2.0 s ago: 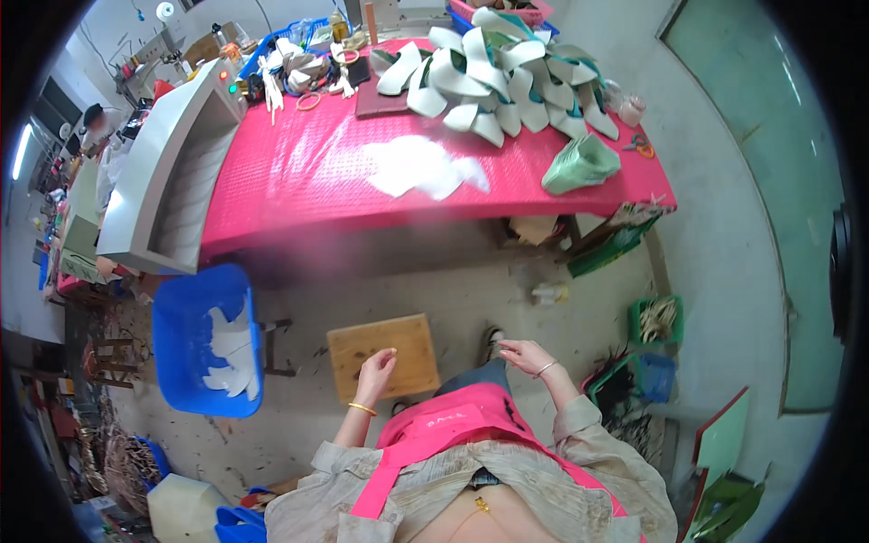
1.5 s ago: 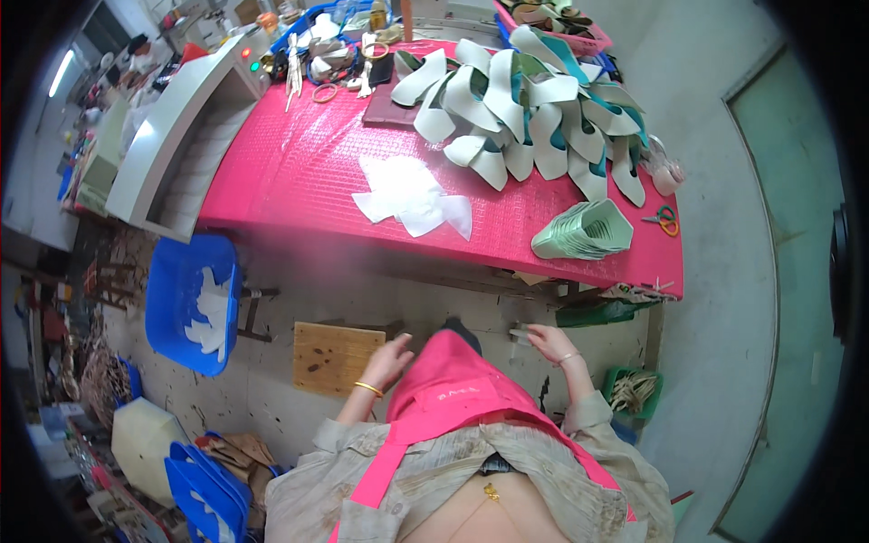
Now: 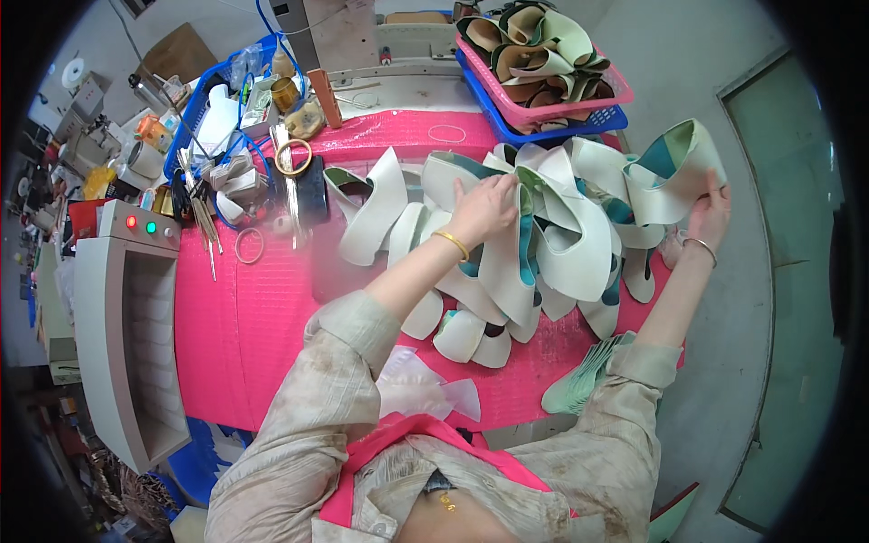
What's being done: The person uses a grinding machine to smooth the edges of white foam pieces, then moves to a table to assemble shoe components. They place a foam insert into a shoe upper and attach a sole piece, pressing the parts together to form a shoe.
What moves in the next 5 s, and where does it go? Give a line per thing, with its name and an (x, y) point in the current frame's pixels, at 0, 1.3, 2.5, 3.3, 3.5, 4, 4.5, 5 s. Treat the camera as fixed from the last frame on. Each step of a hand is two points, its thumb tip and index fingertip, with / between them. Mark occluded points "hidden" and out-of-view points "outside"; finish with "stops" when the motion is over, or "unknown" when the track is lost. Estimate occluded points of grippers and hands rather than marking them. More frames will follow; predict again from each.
white shoe upper with teal and green lining: (675, 174) (301, 392) (248, 364) stops
left hand: (512, 210)/(514, 179) (271, 389)/(267, 374) (221, 367)/(216, 351) (224, 372)/(216, 353) (221, 372)/(212, 353) (277, 419)/(274, 401) (358, 408)/(358, 392) (360, 411)/(363, 398)
right hand: (713, 170)/(709, 164) (374, 448)/(363, 437) (371, 446)/(377, 436) (383, 453)/(386, 450) (390, 456)/(390, 452) (378, 422)/(376, 416) (377, 421)/(380, 421) (386, 412)/(386, 411)

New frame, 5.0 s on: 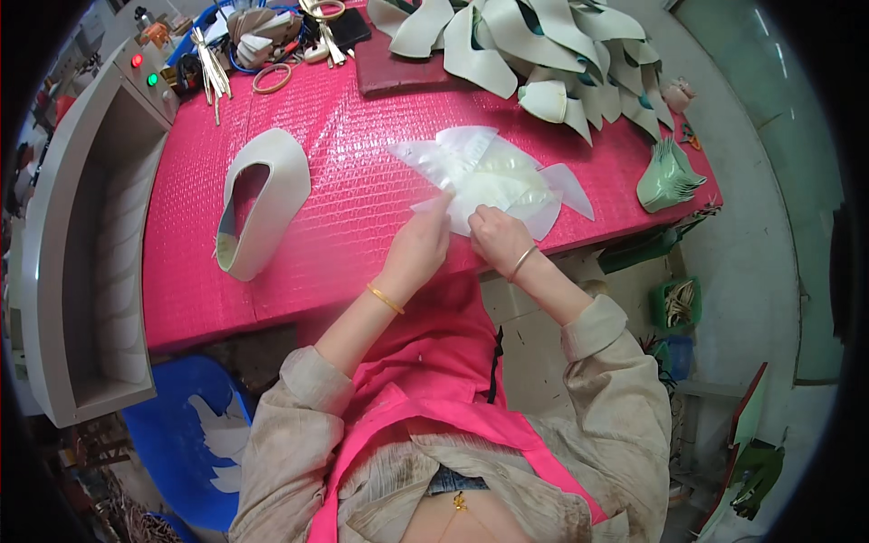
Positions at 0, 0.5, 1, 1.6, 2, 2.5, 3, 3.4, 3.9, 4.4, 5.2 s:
white shoe upper with teal and green lining: (267, 198) (267, 198) (267, 198) (267, 198) (267, 198) (370, 256) (333, 281) (337, 295) (333, 300) (337, 299) (341, 303)
translucent triangular toe insert: (464, 210) (472, 209) (476, 210) (462, 188) (435, 176) (530, 189) (375, 236) (316, 253) (308, 256) (312, 252) (304, 267)
translucent triangular toe insert: hidden (500, 178) (553, 169) (491, 149) hidden hidden hidden hidden hidden hidden hidden
left hand: (444, 227)/(447, 196) (443, 220)/(450, 199) (455, 233)/(459, 226) (436, 169)/(441, 182) (203, 130)/(205, 140) (361, 214)/(364, 122) (297, 284)/(303, 268) (279, 254)/(291, 268) (278, 262)/(279, 273) (281, 285)/(280, 256) (288, 320)/(291, 294)
right hand: (479, 230)/(479, 228) (481, 222)/(488, 213) (593, 165)/(588, 169) (468, 251)/(464, 210) (431, 168)/(425, 176) (496, 171)/(480, 187) (364, 223)/(347, 235) (328, 225)/(330, 239) (324, 228)/(327, 225) (322, 234)/(330, 225) (318, 271)/(295, 242)

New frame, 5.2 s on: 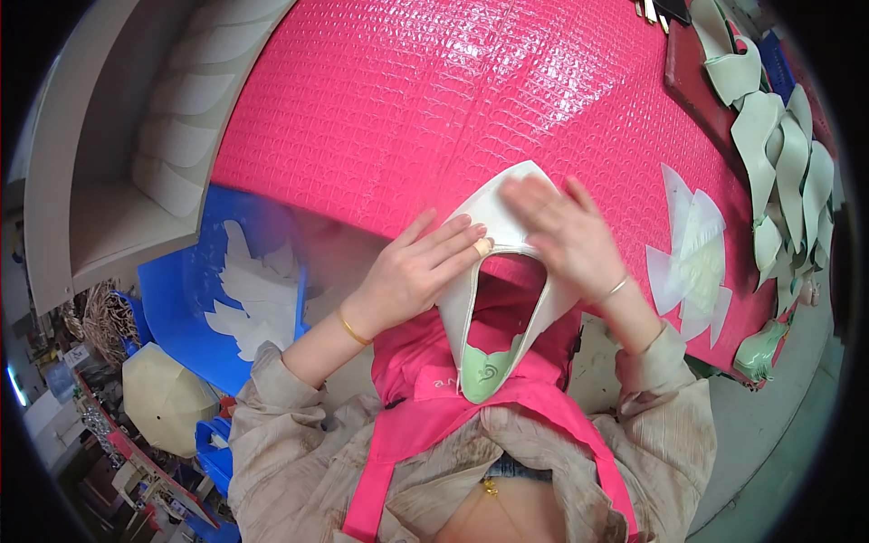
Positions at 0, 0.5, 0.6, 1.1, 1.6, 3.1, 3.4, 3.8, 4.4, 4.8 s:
white shoe upper with teal and green lining: (505, 265) (492, 274) (488, 276) (526, 199) (513, 75) stops
translucent triangular toe insert: (505, 212) (489, 222) (489, 224) (541, 130) (511, 30) stops
left hand: (455, 267)/(483, 243) (415, 282)/(450, 271) (404, 281)/(438, 269) (465, 148)/(475, 109) outside outside outside (278, 60)/(279, 44) (212, 96)/(216, 72) (214, 87)/(214, 71)
right hand: (529, 240)/(523, 185) (541, 276)/(526, 232) (560, 263)/(555, 220) (620, 151)/(609, 110) outside outside outside (559, 14)/(541, 4) (641, 130)/(622, 102) (640, 185)/(623, 154)

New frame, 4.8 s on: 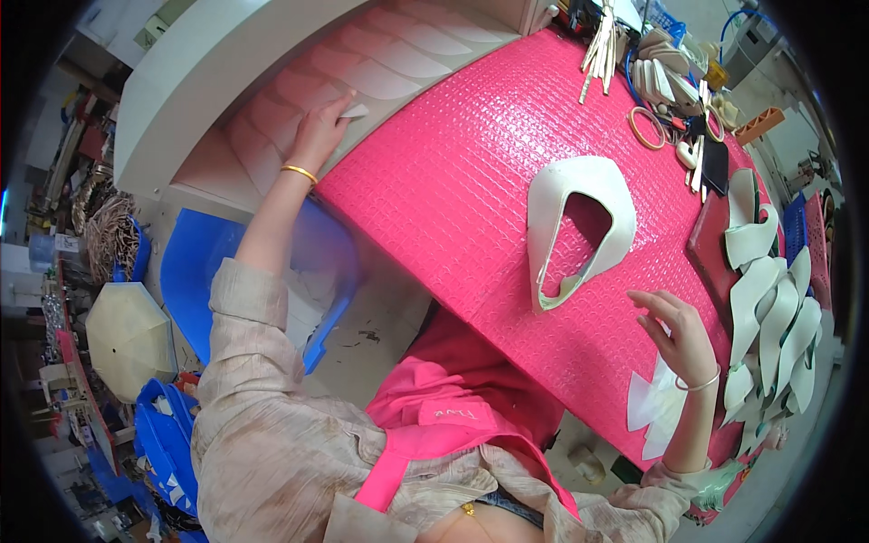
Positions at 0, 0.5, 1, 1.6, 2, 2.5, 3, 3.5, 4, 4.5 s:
white shoe upper with teal and green lining: (580, 220) (580, 220) (580, 220) (580, 220) (580, 220) (576, 223) (658, 226) (664, 236) (679, 257) (684, 251)
long white heel stiffener: (326, 98) (335, 78) (490, 117) (706, 312) (689, 310) (677, 330) (717, 318) (720, 307) (736, 276) (740, 263)
left hand: (348, 111)/(354, 97) (343, 64)/(342, 49) outside (570, 34)/(579, 18) (555, 33)/(561, 13) (541, 333)/(524, 303) (669, 256)/(676, 277) (680, 252)/(688, 279) (752, 225)/(735, 238) (780, 193)/(754, 243)
right hand: (642, 319)/(637, 296) (583, 298)/(573, 264) (485, 196)/(481, 123) (710, 334)/(711, 321) (696, 335)/(694, 312) (679, 343)/(691, 321) (697, 315)/(731, 294) (708, 299)/(739, 274) (683, 306)/(737, 295) (666, 266)/(714, 261)

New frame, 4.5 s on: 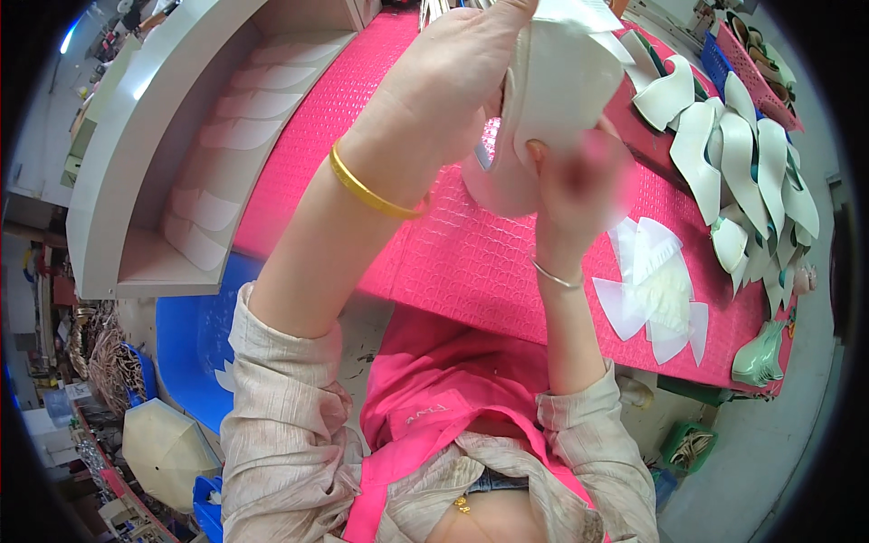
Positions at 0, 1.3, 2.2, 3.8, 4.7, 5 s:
white shoe upper with teal and green lining: (536, 122) (492, 162) (522, 176) (479, 141) (479, 118) (456, 124)
translucent triangular toe insert: hidden (495, 101) hidden (443, 88) hidden hidden
long white heel stiffener: (563, 81) (503, 199) (529, 186) (514, 153) (453, 141) (401, 97)
left hand: outside/(578, 55) (476, 243)/(480, 233) (489, 232)/(500, 231) (518, 225)/(517, 222) (447, 146)/(400, 118) (397, 127)/(369, 113)
right hand: (529, 148)/(584, 115) (518, 163)/(529, 152) (575, 104)/(549, 127) (572, 126)/(527, 131) (460, 136)/(464, 123) (488, 127)/(518, 87)

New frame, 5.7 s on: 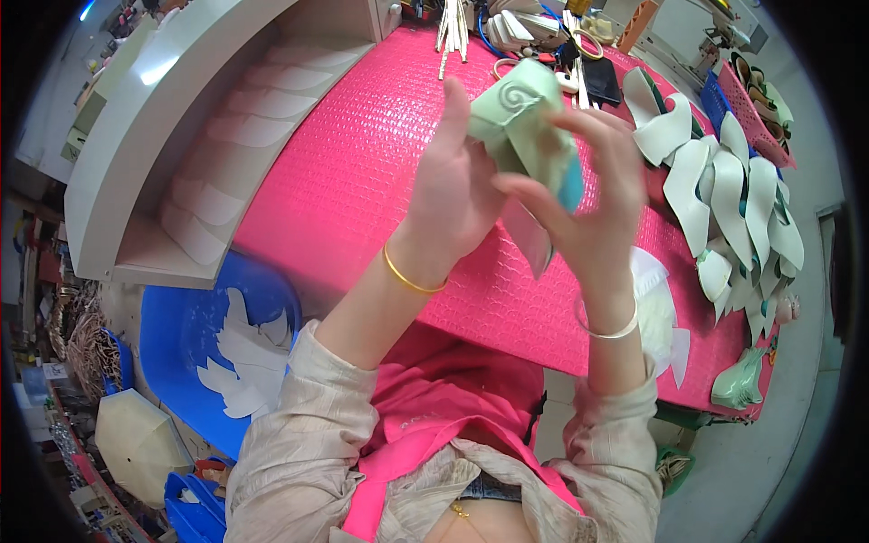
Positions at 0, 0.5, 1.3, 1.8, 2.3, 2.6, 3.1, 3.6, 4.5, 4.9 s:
white shoe upper with teal and green lining: (527, 143) (526, 122) (489, 193) (488, 238) (444, 234) (444, 234) (444, 234) (494, 247) (494, 212) (457, 231)
left hand: (446, 76)/(531, 83) (578, 177)/(582, 158) (455, 245)/(490, 229) (441, 297)/(448, 291) (547, 225)/(500, 136) (490, 259)/(457, 140) (464, 398)/(447, 293) (482, 268)/(491, 254) (487, 263)/(483, 258) (482, 270)/(471, 262)
right hand: (550, 138)/(571, 111) (634, 104)/(596, 107) (531, 123)/(527, 136) (530, 242)/(506, 215) (580, 207)/(545, 123) (535, 152)/(476, 118) (452, 149)/(457, 127) (536, 284)/(533, 252) (541, 260)/(532, 244) (519, 257)/(520, 245)

